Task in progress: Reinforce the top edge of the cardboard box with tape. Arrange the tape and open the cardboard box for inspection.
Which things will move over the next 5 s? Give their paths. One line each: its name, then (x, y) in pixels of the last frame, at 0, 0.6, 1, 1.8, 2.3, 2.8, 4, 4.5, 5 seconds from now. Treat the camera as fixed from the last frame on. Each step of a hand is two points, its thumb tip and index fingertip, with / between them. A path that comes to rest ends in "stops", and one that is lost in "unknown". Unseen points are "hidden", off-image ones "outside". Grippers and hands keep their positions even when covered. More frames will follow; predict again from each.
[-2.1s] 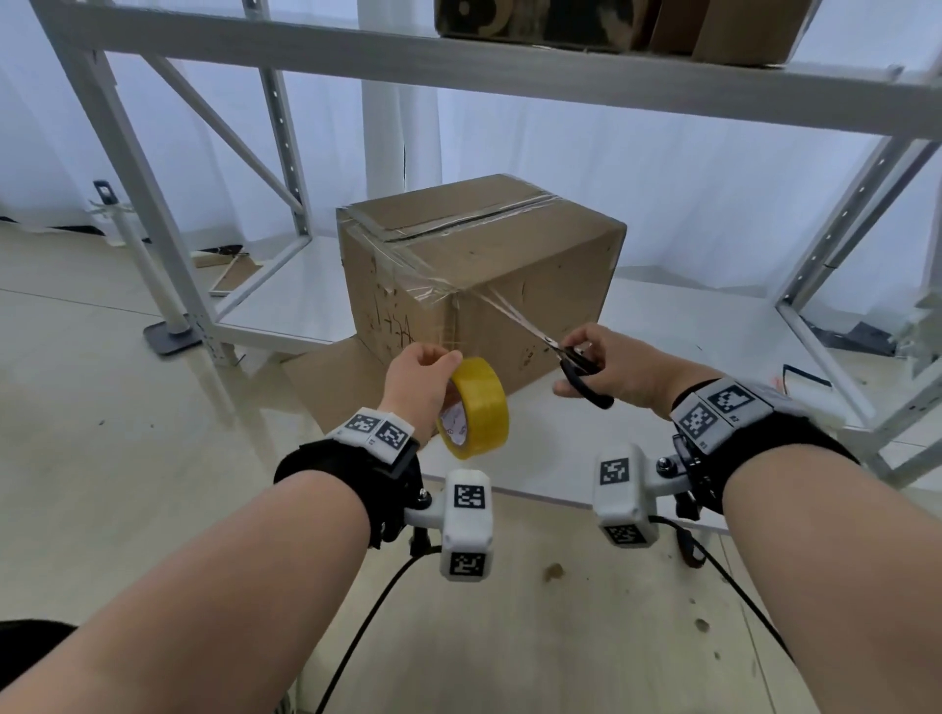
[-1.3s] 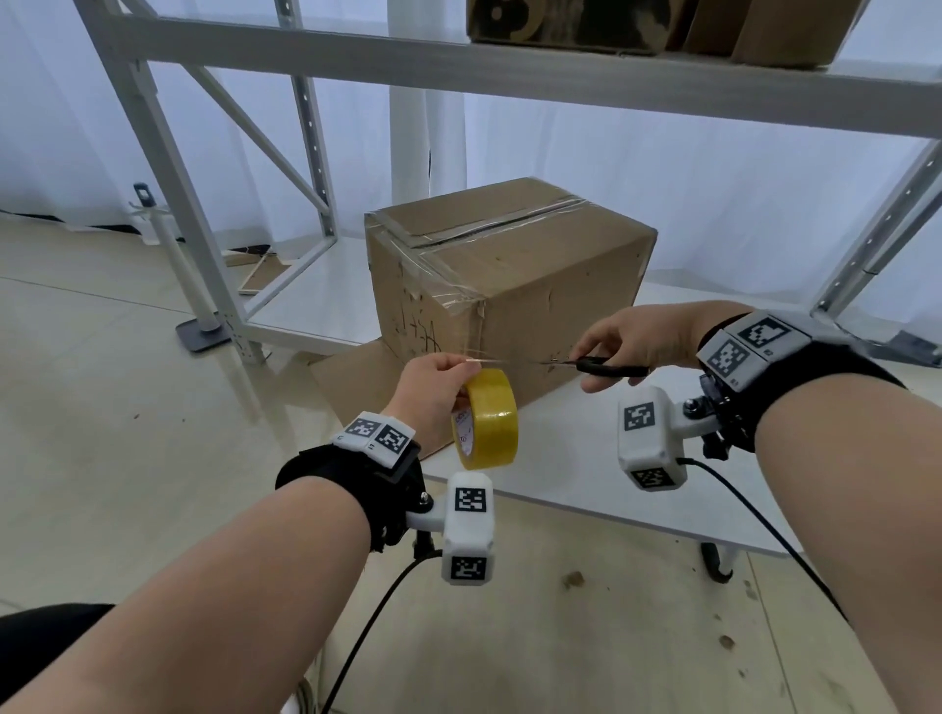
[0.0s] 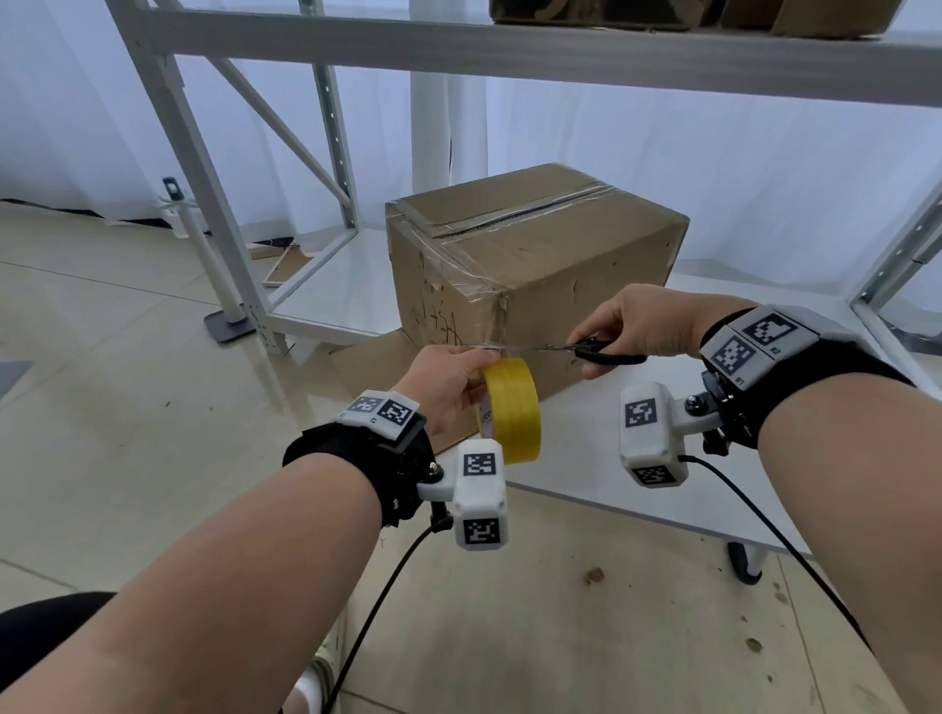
large brown cardboard box: (530, 274) (530, 274) (530, 274) (530, 274) (530, 274) (530, 274) (526, 292) (520, 288) (507, 299)
yellow roll of packing tape: (509, 411) (496, 412) (502, 408) (490, 432) (545, 464) (676, 415) (735, 410) stops
black-handled scissors: (571, 349) (558, 346) (569, 349) (577, 365) (700, 451) (787, 481) hidden (774, 472) (774, 472)
left hand: (500, 354)/(498, 356) (492, 353)/(492, 357) (496, 351)/(495, 357) (503, 379)/(502, 385) (581, 427)/(576, 420) (695, 446)/(719, 446) (532, 320)/(559, 285) (411, 310)/(423, 254) (423, 301)/(432, 242)
right hand: (577, 375)/(563, 351) (569, 371)/(559, 362) (573, 369)/(566, 365) (568, 385)/(576, 383) (680, 463)/(717, 477) (786, 504)/(814, 515) (565, 328)/(568, 274) (464, 291)/(473, 251) (514, 316)/(504, 286)

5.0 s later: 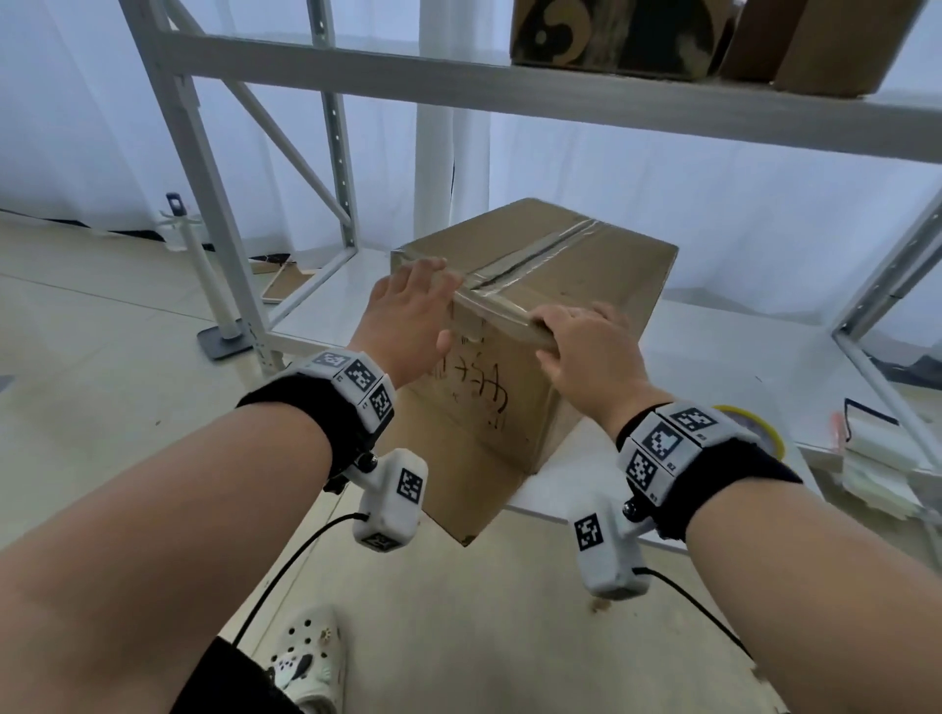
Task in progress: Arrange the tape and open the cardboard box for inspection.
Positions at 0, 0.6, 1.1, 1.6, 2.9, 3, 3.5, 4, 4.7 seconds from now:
large brown cardboard box: (523, 327) (552, 335) (563, 335) stops
left hand: (447, 329)/(458, 271) (477, 332)/(485, 282) (452, 340)/(467, 300) (461, 339)/(463, 303) (458, 299)/(454, 292) (477, 293)/(481, 282) (474, 321)/(480, 294) (496, 301)/(496, 290) (464, 301)/(471, 285)
right hand: (539, 346)/(529, 317) (658, 348)/(633, 315) (508, 319)/(503, 296) (480, 321)/(480, 315) (480, 350)/(487, 348) (489, 328)/(489, 324) (490, 323)/(502, 289) (516, 333)/(518, 329) (503, 318)/(513, 302)

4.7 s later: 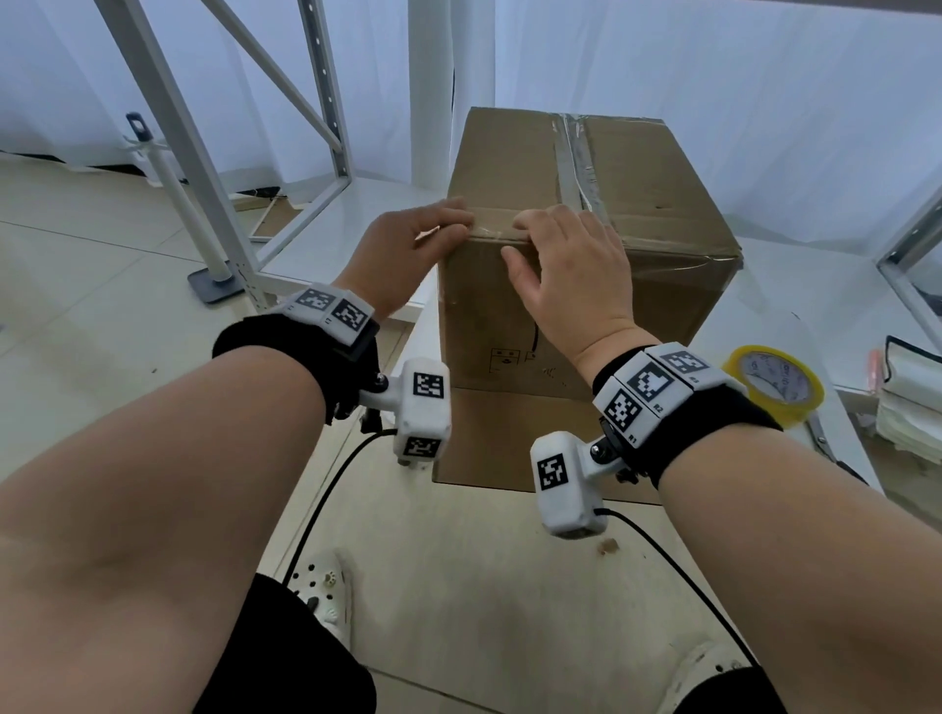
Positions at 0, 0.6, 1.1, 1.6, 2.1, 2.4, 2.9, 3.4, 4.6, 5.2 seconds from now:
left hand: (460, 227)/(469, 208) (528, 226)/(506, 213) (534, 217)/(512, 218) (547, 244)/(526, 213) (573, 237)/(571, 214) (567, 265)/(570, 214) (568, 262)/(565, 232) (567, 236)/(565, 228) (621, 239)/(558, 224) (618, 278)/(563, 223)
right hand: (507, 247)/(519, 228) (545, 213)/(551, 226) (578, 212)/(572, 228) (618, 247)/(606, 217) (609, 271)/(616, 247) (635, 293)/(636, 228) (695, 276)/(695, 249) (700, 274)/(699, 279) (697, 277)/(687, 281) (692, 279)/(690, 280)

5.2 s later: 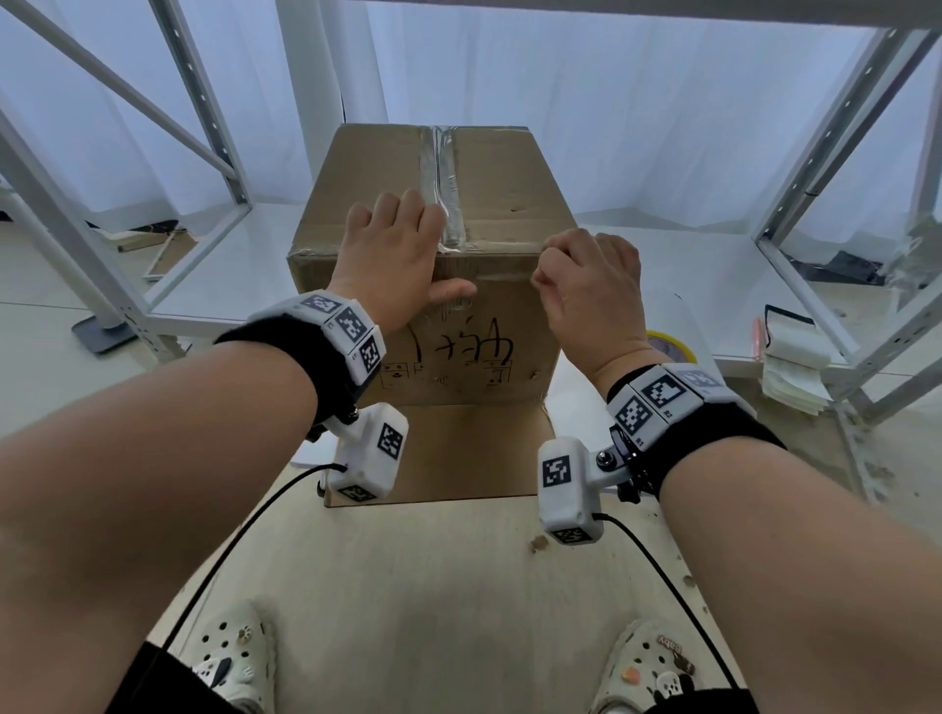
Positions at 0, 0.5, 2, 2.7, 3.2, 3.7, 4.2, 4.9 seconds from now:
large brown cardboard box: (439, 274) (438, 271) (404, 277) stops
left hand: (475, 283)/(418, 234) (502, 278)/(472, 235) (517, 259)/(517, 213) (519, 261)/(518, 212) (522, 262)/(514, 215) (533, 267)/(515, 218) (546, 253)/(555, 211) (526, 279)/(510, 213)
right hand: (545, 276)/(543, 278) (546, 281)/(541, 278) (553, 291)/(572, 262) (561, 283)/(560, 287) (536, 313)/(538, 290) (568, 277)/(554, 244) (563, 276)/(553, 244) (552, 266)/(539, 270)

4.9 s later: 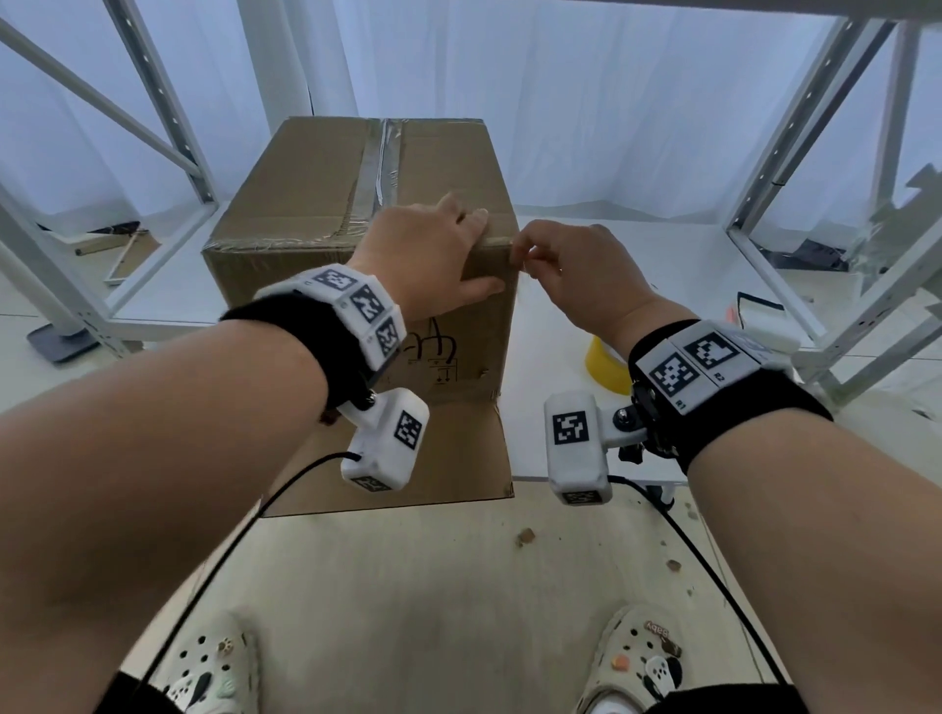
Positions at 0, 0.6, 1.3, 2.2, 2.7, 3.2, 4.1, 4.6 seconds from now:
large brown cardboard box: (374, 268) (373, 267) (371, 266) (372, 268) (373, 268) (371, 268) (355, 269) (354, 266)
left hand: (502, 271)/(484, 204) (460, 256)/(460, 209) (468, 261)/(456, 224) (480, 260)/(455, 234) (504, 293)/(460, 232) (451, 248)/(468, 207) (301, 248)/(297, 205) (312, 250)/(307, 203)
right hand: (528, 257)/(515, 261) (519, 255)/(512, 260) (484, 289)/(496, 236) (500, 281)/(525, 214) (525, 295)/(513, 303) (493, 252)/(509, 270) (462, 244)/(461, 214) (463, 239)/(460, 213)

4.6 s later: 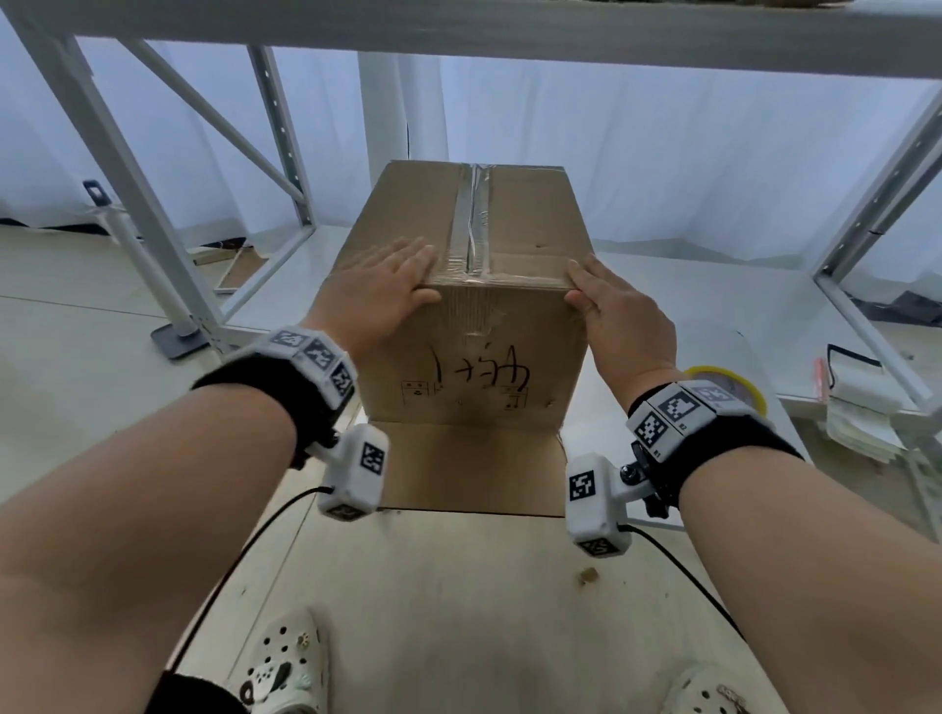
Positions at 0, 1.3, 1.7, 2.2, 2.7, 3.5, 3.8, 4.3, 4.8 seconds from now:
large brown cardboard box: (468, 302) (423, 345) (396, 340) (433, 274) (472, 387) (441, 238) (452, 363) (490, 361) (531, 323)
left hand: (437, 286)/(432, 244) (303, 257)/(240, 235) (244, 225)/(190, 266) (180, 190)/(176, 196) (236, 170)/(262, 256) (252, 205)/(191, 226) (315, 295)/(249, 282) (359, 299)/(301, 284) (412, 284)/(365, 252)
right hand: (573, 284)/(568, 259) (552, 299)/(538, 290) (498, 261)/(517, 271) (610, 349)/(662, 264) (686, 194)/(663, 267) (632, 281)/(688, 245) (602, 314)/(650, 300) (668, 303)/(711, 264) (687, 295)/(707, 260)

